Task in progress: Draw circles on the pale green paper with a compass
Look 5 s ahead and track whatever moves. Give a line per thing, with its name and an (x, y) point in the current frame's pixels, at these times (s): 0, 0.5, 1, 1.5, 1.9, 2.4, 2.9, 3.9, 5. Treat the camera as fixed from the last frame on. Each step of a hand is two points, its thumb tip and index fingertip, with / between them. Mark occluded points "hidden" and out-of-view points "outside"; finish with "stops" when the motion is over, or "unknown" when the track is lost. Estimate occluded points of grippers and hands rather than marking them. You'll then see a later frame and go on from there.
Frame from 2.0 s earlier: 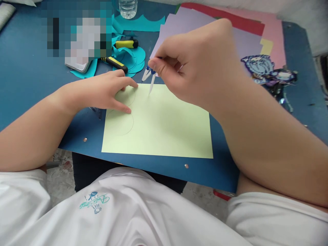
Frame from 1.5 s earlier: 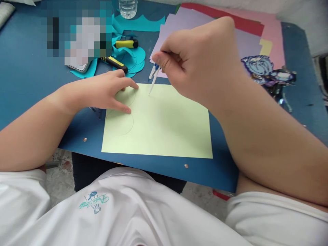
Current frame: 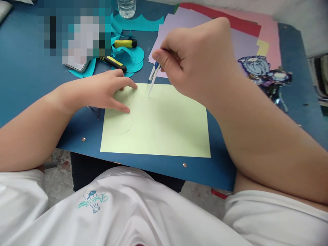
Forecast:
blue and white drawing compass: (154, 72) (154, 73) (151, 74) (145, 81) (144, 81) (147, 80) (151, 79) (148, 76) hidden
right hand: (151, 50)/(156, 61) (152, 52)/(158, 62) (149, 60)/(154, 68) (144, 66)/(137, 82) (145, 69)/(143, 76) (149, 68)/(152, 77) (154, 64)/(159, 79) (143, 58)/(148, 64) unknown

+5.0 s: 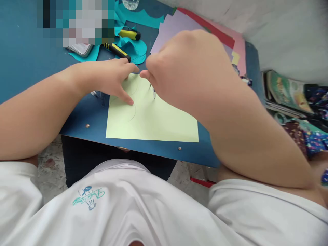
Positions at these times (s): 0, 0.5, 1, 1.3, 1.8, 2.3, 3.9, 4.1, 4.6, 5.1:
blue and white drawing compass: hidden (154, 67) (144, 85) (164, 86) (162, 68) (153, 78) hidden (158, 91) (152, 75) (165, 86)

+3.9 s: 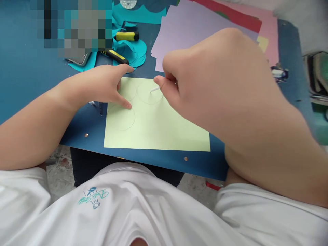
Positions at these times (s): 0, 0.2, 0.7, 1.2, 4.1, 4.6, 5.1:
blue and white drawing compass: hidden (156, 97) (149, 80) (164, 92) hidden hidden (173, 101)
left hand: (132, 107)/(131, 71) (132, 106)/(130, 74) (132, 106)/(132, 76) stops

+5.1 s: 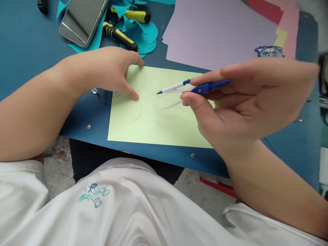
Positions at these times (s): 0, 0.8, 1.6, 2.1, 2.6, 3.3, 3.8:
blue and white drawing compass: (192, 90) (182, 91) (183, 92) (183, 89) stops
right hand: (172, 109)/(178, 86) (183, 95)/(180, 84) (189, 90)/(196, 78) (192, 86)/(191, 76) (190, 85)/(192, 75) (186, 87)/(188, 76) (189, 86)/(190, 77)

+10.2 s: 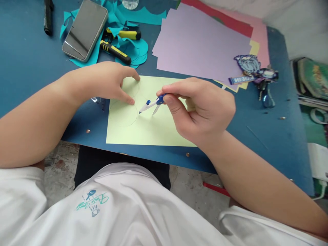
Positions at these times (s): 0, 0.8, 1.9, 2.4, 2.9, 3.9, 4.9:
blue and white drawing compass: (155, 103) (155, 102) (150, 104) (153, 104) (161, 96) (157, 101) (156, 101)
right hand: (159, 101)/(154, 94) (159, 102)/(154, 93) (157, 102)/(146, 94) (163, 105)/(152, 99) (172, 90)/(164, 87) (166, 92)/(156, 89) (168, 92)/(158, 91)

